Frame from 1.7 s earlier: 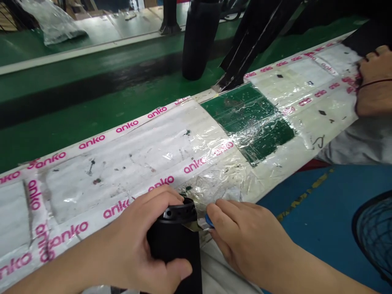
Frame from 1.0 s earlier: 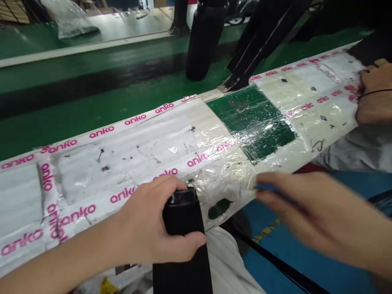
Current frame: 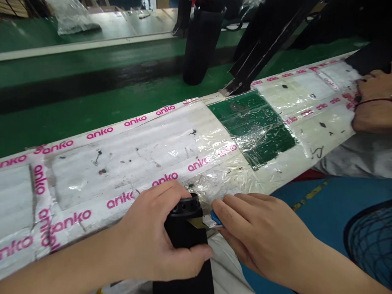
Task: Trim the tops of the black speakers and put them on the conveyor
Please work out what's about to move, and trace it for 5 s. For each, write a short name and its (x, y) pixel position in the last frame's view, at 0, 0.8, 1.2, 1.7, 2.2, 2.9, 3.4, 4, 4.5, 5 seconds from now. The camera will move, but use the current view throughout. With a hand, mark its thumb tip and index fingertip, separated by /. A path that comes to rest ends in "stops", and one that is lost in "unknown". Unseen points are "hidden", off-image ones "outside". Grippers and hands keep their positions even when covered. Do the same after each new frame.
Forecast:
blue utility knife: (216, 218) (211, 211) (212, 211) (224, 218) (259, 224) (228, 243) (222, 239) (220, 232) (223, 223) (221, 231)
black speaker: (184, 247) (184, 245) (183, 245) (189, 256) (191, 265) (183, 261) (185, 250) (184, 247) (186, 264) (185, 260)
left hand: (200, 241)/(189, 220) (197, 238)/(188, 224) (197, 238)/(187, 222) (206, 245)/(194, 225) (185, 274)/(203, 205) (194, 273)/(184, 221) (195, 271)/(191, 215) (190, 272)/(191, 213) (192, 264)/(185, 222) (192, 276)/(186, 222)
right hand: (224, 215)/(214, 215) (215, 211)/(215, 222) (222, 215)/(218, 220) (246, 224)/(237, 230) (259, 223)/(252, 219) (225, 245)/(218, 231) (226, 245)/(217, 229) (244, 242)/(222, 230) (227, 221)/(225, 222) (221, 236)/(214, 229)

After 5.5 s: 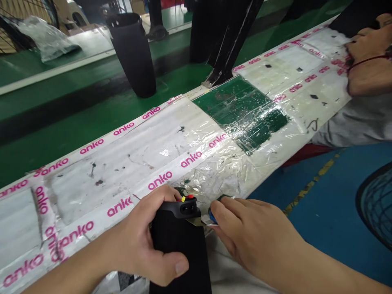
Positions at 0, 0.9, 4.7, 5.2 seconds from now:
blue utility knife: (212, 217) (290, 191) (208, 216) (209, 216)
black speaker: (179, 248) (185, 264) hidden hidden
black speaker: (134, 56) (134, 56) (178, 221) (185, 243)
left hand: (186, 268)/(180, 216) (186, 227)/(161, 214) (187, 243)/(182, 194) (192, 239)/(186, 189)
right hand: (220, 212)/(214, 218) (255, 194)/(247, 213) (233, 217)/(209, 211) (232, 224)/(205, 208)

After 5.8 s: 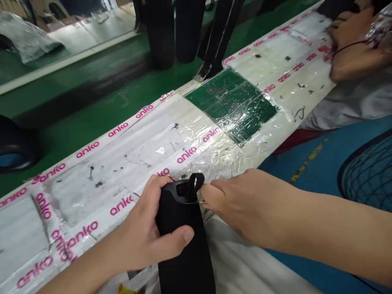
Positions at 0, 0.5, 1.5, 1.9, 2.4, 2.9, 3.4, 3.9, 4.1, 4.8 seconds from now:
blue utility knife: (203, 202) (225, 223) (216, 210) (209, 206) (209, 207) (206, 203) (243, 216) (243, 229) (234, 229) (205, 216)
black speaker: (184, 237) (183, 231) (175, 231) (178, 222) (179, 221) (180, 228) (178, 237) (202, 237) (193, 246) (176, 237)
left hand: (186, 223)/(178, 184) (176, 233)/(176, 180) (190, 226)/(181, 204) (190, 227)/(183, 206) (191, 226)/(184, 203) (189, 220)/(183, 205) (188, 221)/(179, 204) (199, 239)/(184, 191) (204, 246)/(179, 209) (183, 235)/(170, 216)
right hand: (224, 205)/(210, 202) (205, 239)/(201, 214) (220, 208)/(203, 199) (222, 201)/(200, 195) (228, 205)/(201, 198) (230, 213)/(211, 211) (218, 234)/(215, 210) (232, 232)/(232, 211) (222, 235)/(218, 211) (220, 212)/(200, 210)

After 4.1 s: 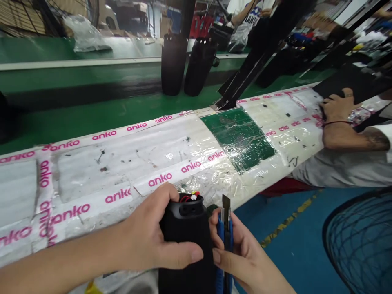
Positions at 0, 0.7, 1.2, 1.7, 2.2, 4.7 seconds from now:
blue utility knife: (225, 243) (200, 224) (200, 224) (200, 225) (196, 219) (225, 224)
black speaker: (186, 247) (171, 234) (173, 229) (172, 229) (173, 230) (181, 232)
left hand: (196, 250)/(179, 209) (176, 235)/(170, 213) (176, 232)/(166, 212) (177, 231)/(167, 213) (175, 229)/(170, 211) (187, 250)/(191, 198)
right hand: (214, 243)/(211, 225) (215, 223)/(196, 217) (222, 235)/(196, 219) (224, 237)/(199, 224) (223, 229)/(203, 224) (226, 229)/(212, 213)

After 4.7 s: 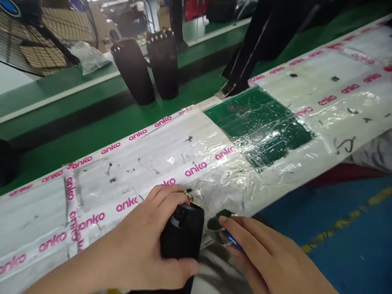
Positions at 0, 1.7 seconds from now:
blue utility knife: (232, 239) (203, 234)
left hand: (188, 266)/(191, 209) (181, 249)/(189, 210)
right hand: (234, 245)/(216, 225) (231, 260)/(210, 244)

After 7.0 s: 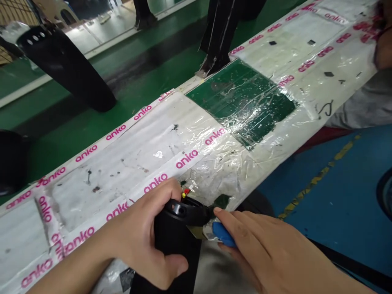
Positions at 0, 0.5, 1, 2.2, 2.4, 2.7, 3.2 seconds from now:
blue utility knife: (223, 234) (219, 230) (234, 233) (217, 225) (216, 219) (219, 222) (260, 235)
black speaker: (173, 249) (178, 241) (177, 249) (183, 242) (183, 246) (182, 256) (174, 246)
left hand: (174, 260)/(170, 216) (174, 256)/(175, 216) (182, 253)/(175, 216) (185, 254)/(180, 213) (189, 250)/(178, 214) (193, 251)/(179, 219) (182, 234)/(176, 186)
right hand: (228, 237)/(214, 213) (243, 238)/(217, 219) (239, 232)/(228, 230) (249, 244)/(218, 218) (250, 247)/(225, 237) (262, 252)/(233, 237) (260, 232)/(243, 222)

